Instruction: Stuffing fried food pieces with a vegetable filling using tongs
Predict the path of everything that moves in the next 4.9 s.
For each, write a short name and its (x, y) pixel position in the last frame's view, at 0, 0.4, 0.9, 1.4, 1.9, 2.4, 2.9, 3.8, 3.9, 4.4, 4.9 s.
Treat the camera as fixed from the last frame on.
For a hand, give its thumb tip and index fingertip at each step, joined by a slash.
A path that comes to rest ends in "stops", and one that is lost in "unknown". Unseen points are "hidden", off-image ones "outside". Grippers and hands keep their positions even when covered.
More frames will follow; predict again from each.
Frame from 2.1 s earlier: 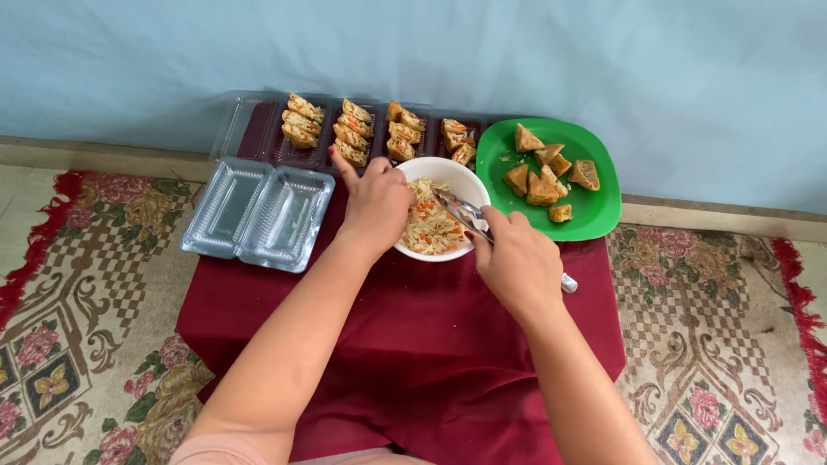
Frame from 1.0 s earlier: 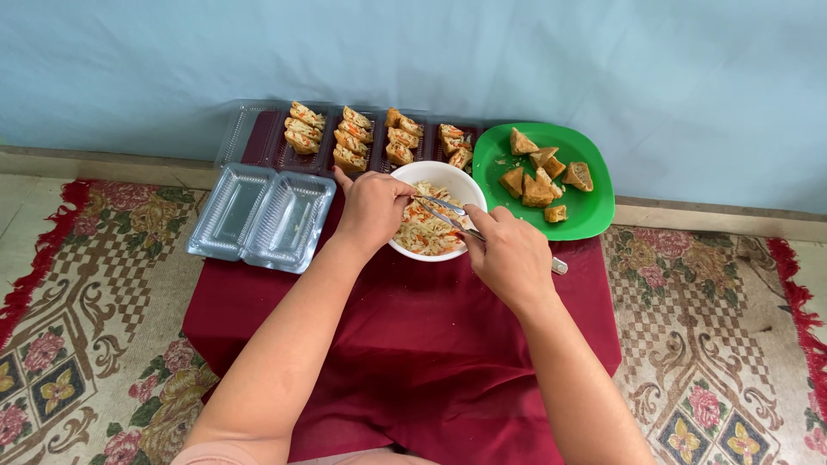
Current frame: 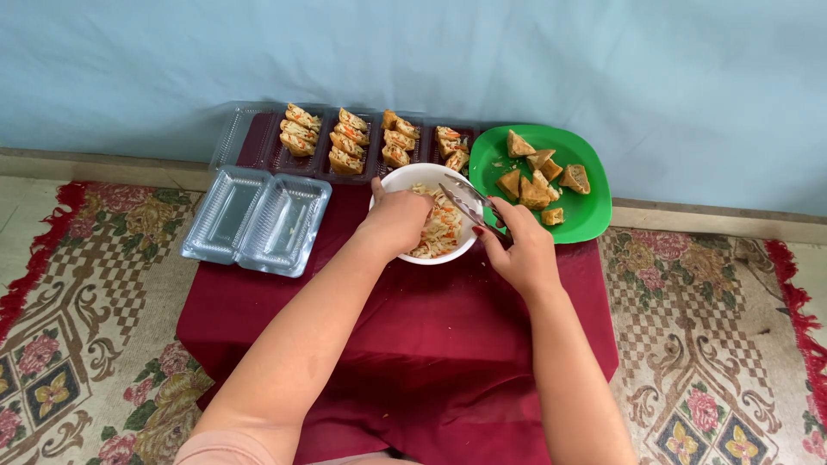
fried tofu triangle: (517, 145) (517, 145) (517, 145) (517, 145) (517, 145) (517, 145) (517, 145) (517, 145) (517, 145) (519, 128) (521, 109)
left hand: (410, 224)/(423, 218) (423, 206)/(422, 211) (433, 215)/(442, 201) (404, 219)/(405, 226) (401, 216)/(402, 219) (409, 195)/(422, 179) (406, 199)/(414, 195) (418, 169)/(417, 177) (438, 135)/(423, 145) (505, 145)/(507, 148) (495, 125)/(502, 120)

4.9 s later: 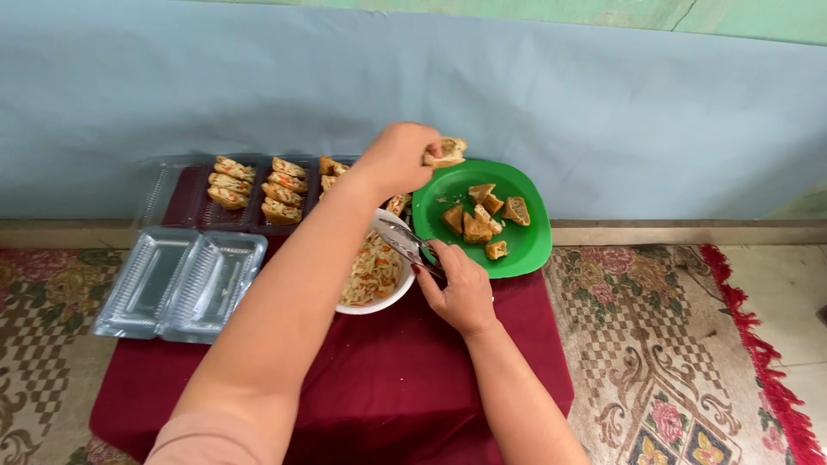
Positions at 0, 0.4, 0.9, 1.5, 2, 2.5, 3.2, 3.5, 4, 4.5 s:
metal tongs: (417, 252) (410, 252) (395, 236) (391, 247) (406, 243) (396, 276) (373, 270) (387, 249) (390, 271) (392, 277)
fried tofu triangle: (446, 152) (301, 212) (290, 241) (305, 220) (310, 223) (312, 221) (305, 226) (307, 226) (309, 227) (316, 229)
left hand: (424, 168)/(430, 162) (305, 231)/(296, 187) (298, 248)/(299, 224) (316, 248)/(324, 224) (331, 255)/(307, 207) (319, 249)/(305, 204) (312, 248)/(300, 207) (314, 250)/(302, 210) (318, 253)/(305, 212) (325, 258)/(310, 217)
right hand: (417, 268)/(429, 242) (405, 268)/(416, 241) (392, 251)/(403, 221) (383, 256)/(391, 228) (404, 256)/(409, 225) (410, 290)/(415, 276) (378, 287)/(382, 267) (398, 257)/(403, 251) (395, 286)/(392, 263) (403, 288)/(399, 278)

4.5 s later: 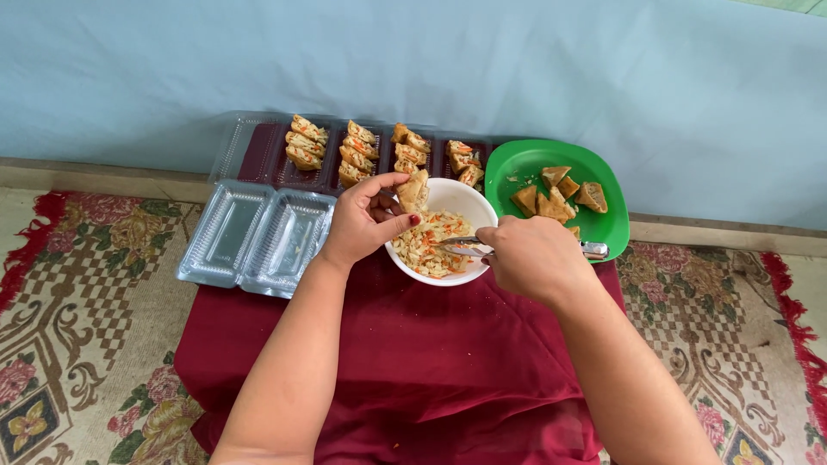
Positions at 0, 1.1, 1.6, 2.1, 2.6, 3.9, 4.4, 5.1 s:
metal tongs: (483, 247) (476, 239) (472, 241) (478, 242) (480, 239) (495, 241) (507, 236) (505, 236)
fried tofu triangle: (413, 192) (452, 216) (452, 216) (452, 216) (452, 216) (452, 216) (447, 226) (426, 194)
left hand: (417, 223)/(403, 181) (429, 226)/(428, 226) (425, 218)/(426, 227) (424, 223)/(427, 224) (421, 216)/(421, 219) (417, 228)/(426, 215) (424, 234)/(447, 212) (419, 218)/(437, 179)
right hand: (495, 258)/(489, 248) (491, 252)/(484, 235) (485, 250)/(471, 231) (487, 253)/(470, 234) (484, 257)/(475, 227) (504, 260)/(488, 231) (515, 256)/(507, 227) (517, 255)/(505, 226)

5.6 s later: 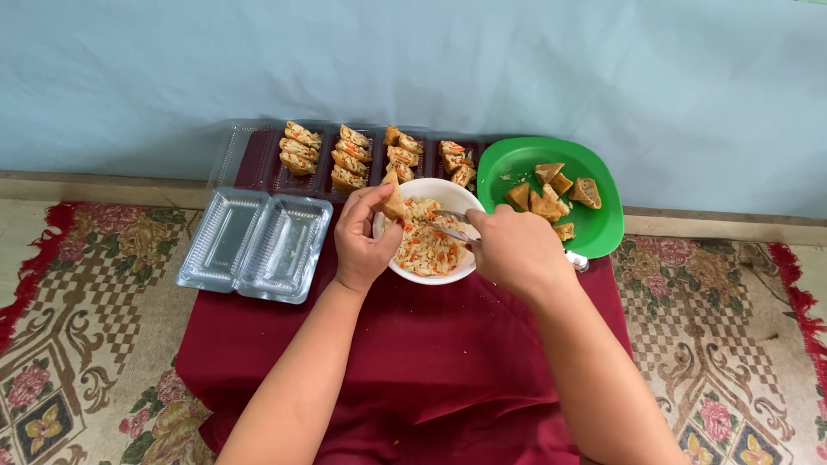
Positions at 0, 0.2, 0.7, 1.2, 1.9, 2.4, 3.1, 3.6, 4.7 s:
metal tongs: (472, 231) (436, 234) (470, 234) (455, 253) (462, 246) (473, 230) (458, 226) (464, 233) (475, 232)
fried tofu triangle: (392, 198) (386, 202) (383, 212) (384, 211) (389, 209) (395, 209) (388, 215) (400, 210) (390, 217)
left hand: (401, 224)/(393, 188) (403, 227)/(387, 192) (403, 231)/(386, 202) (401, 229)/(386, 201) (407, 229)/(387, 200) (405, 226)/(391, 198) (390, 216)/(397, 197) (414, 233)/(392, 207) (414, 232)/(372, 201)
right hand: (477, 246)/(475, 221) (436, 244)/(434, 224) (488, 241)/(487, 236) (466, 265)/(456, 251) (467, 258)/(464, 234) (476, 243)/(472, 218) (459, 244)/(448, 208) (465, 253)/(460, 217) (490, 249)/(480, 217)

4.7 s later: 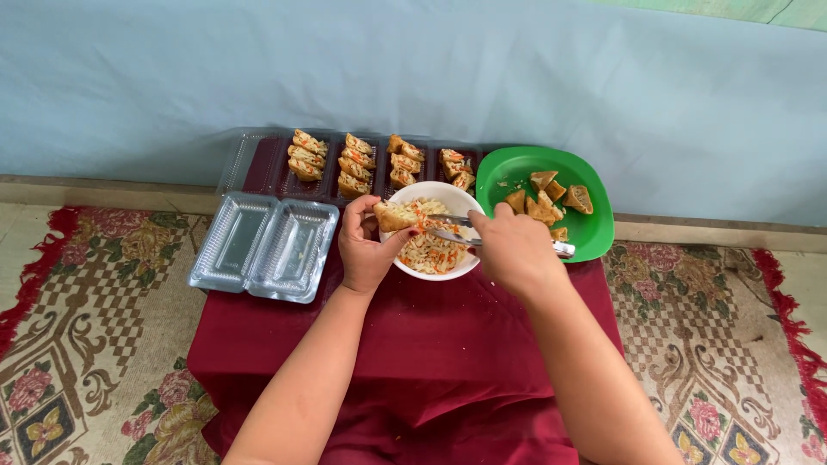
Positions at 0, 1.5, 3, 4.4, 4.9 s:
metal tongs: (473, 232) (448, 235) (464, 240) (459, 233) (456, 239)
fried tofu triangle: (394, 217) (387, 227) (392, 240) stops
left hand: (416, 231)/(376, 203) (399, 244)/(377, 221) (398, 244)/(392, 237) stops
right hand: (487, 248)/(478, 218) (458, 257)/(449, 219) (485, 253)/(471, 233) (478, 246)/(462, 225) (471, 252)/(455, 231)

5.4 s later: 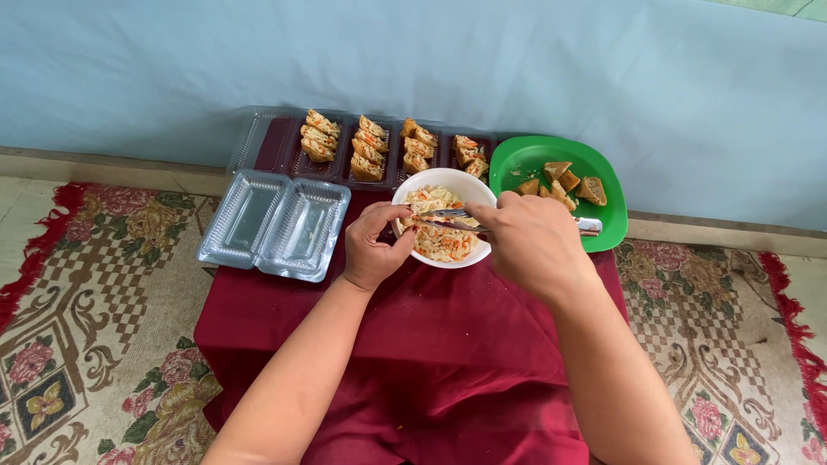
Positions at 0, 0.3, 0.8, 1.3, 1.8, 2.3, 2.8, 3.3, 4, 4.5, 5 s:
metal tongs: (474, 222) (491, 216) (480, 216) (493, 214) (493, 219) (494, 222) (491, 216) (487, 222) (481, 220) (509, 230) (481, 234)
right hand: (487, 231)/(480, 218) (510, 229)/(490, 204) (495, 224)/(481, 208) (510, 229)/(491, 204) (508, 219)/(499, 207) (514, 224)/(502, 216) (507, 235)/(491, 203) (507, 239)/(486, 210) (498, 235)/(480, 209) (532, 242)/(511, 214) (488, 230)/(493, 233)

